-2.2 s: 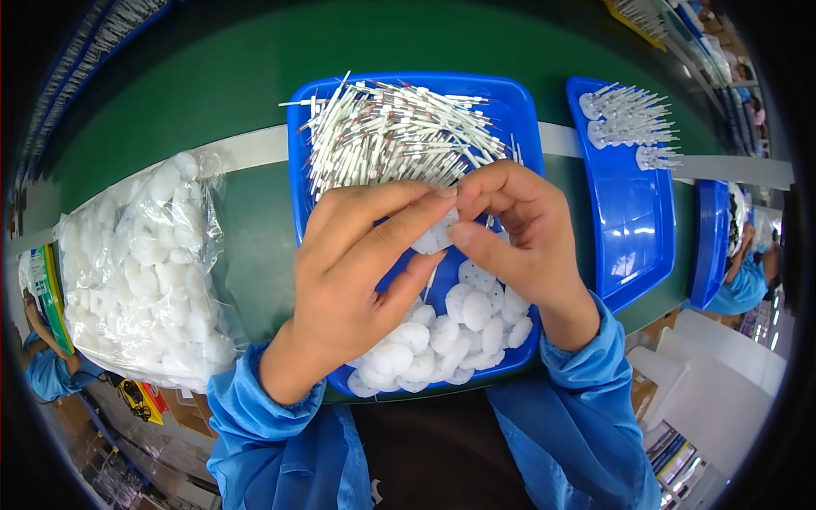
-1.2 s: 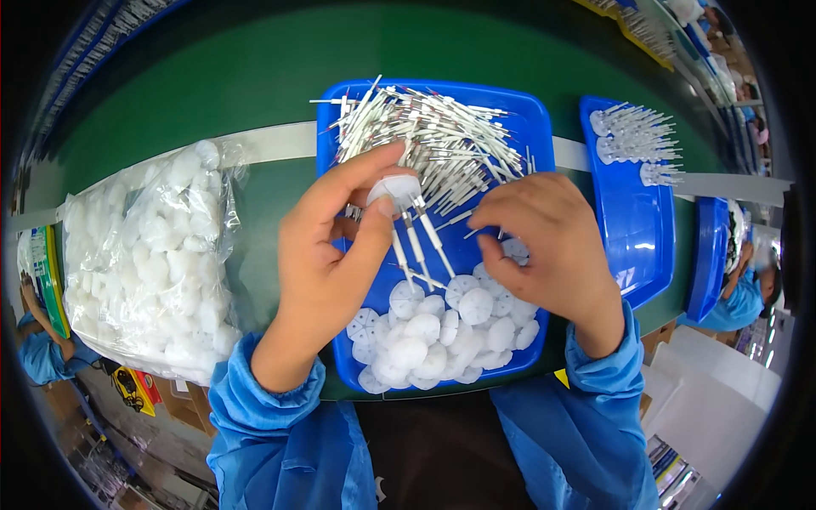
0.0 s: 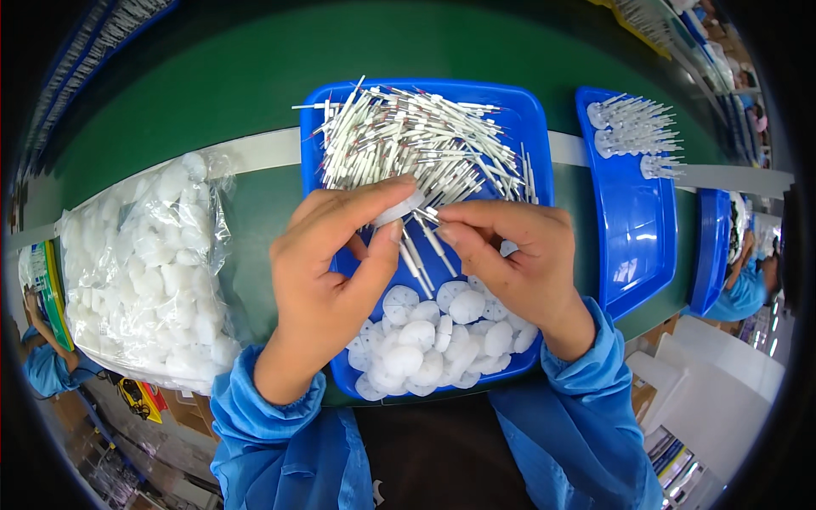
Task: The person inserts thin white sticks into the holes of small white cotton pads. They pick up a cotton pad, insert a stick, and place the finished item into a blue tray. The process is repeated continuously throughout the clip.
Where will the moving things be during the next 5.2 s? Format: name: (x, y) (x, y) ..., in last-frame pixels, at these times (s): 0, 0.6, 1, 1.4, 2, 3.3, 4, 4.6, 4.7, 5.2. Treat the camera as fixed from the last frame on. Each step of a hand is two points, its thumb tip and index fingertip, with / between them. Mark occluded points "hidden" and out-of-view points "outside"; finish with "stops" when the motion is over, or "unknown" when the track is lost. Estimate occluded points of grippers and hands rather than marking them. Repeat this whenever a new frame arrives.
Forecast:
white round pad with sticks: (399, 209) (410, 228) (425, 231) (438, 244) (457, 263) (405, 210) (404, 212) (421, 226) stops
thin white stick: hidden hidden hidden hidden hidden (454, 238) (449, 230) stops
left hand: (391, 229)/(404, 186) (409, 251)/(412, 207) (424, 261)/(422, 202) (428, 265)/(444, 220) (439, 284)/(454, 237) (381, 230)/(391, 185) (387, 237)/(402, 192) (404, 246)/(424, 207) (406, 248)/(420, 208) (423, 258)/(420, 206)
right hand: (439, 240)/(444, 222) (438, 235)/(446, 219) (451, 245)/(452, 204) (444, 261)/(455, 208) (477, 244)/(480, 220) (476, 261)/(461, 236) (473, 255)/(453, 226) (449, 239)/(468, 230) (454, 240)/(470, 227) (448, 252)/(461, 227)

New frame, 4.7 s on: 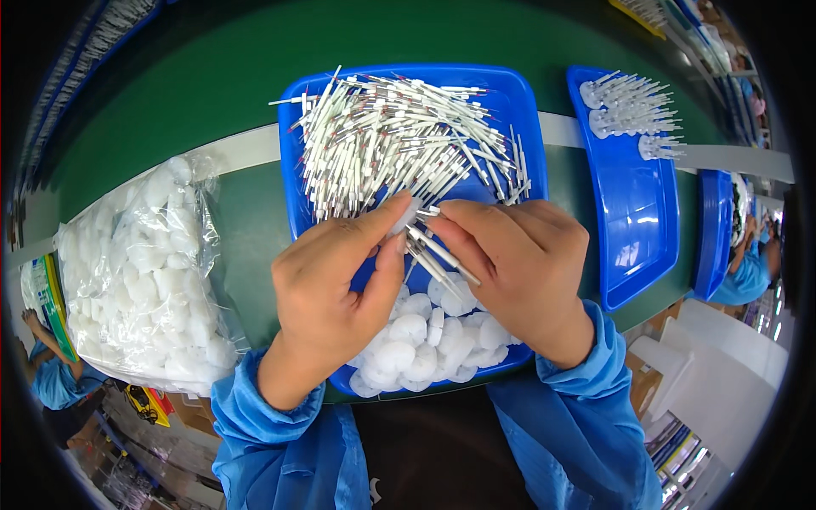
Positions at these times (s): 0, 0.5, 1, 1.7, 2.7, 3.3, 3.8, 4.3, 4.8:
white round pad with sticks: (404, 217) (407, 220) (411, 248) (425, 251) (433, 249) (444, 235) (450, 244) (644, 153) (644, 153)
left hand: (392, 241)/(403, 199) (409, 250)/(402, 196) (420, 263)/(424, 216) (424, 265)/(430, 215) (426, 266)/(434, 210) (411, 251)/(443, 212) (418, 251)/(426, 239) (386, 260)/(405, 229) (390, 250)/(401, 228)
right hand: (442, 230)/(458, 216) (436, 243)/(447, 216) (435, 253)/(433, 211) (444, 256)/(444, 223) (456, 245)/(461, 217) (481, 244)/(473, 229) (471, 246)/(470, 237) (634, 169)/(638, 169) (613, 190)/(615, 180)

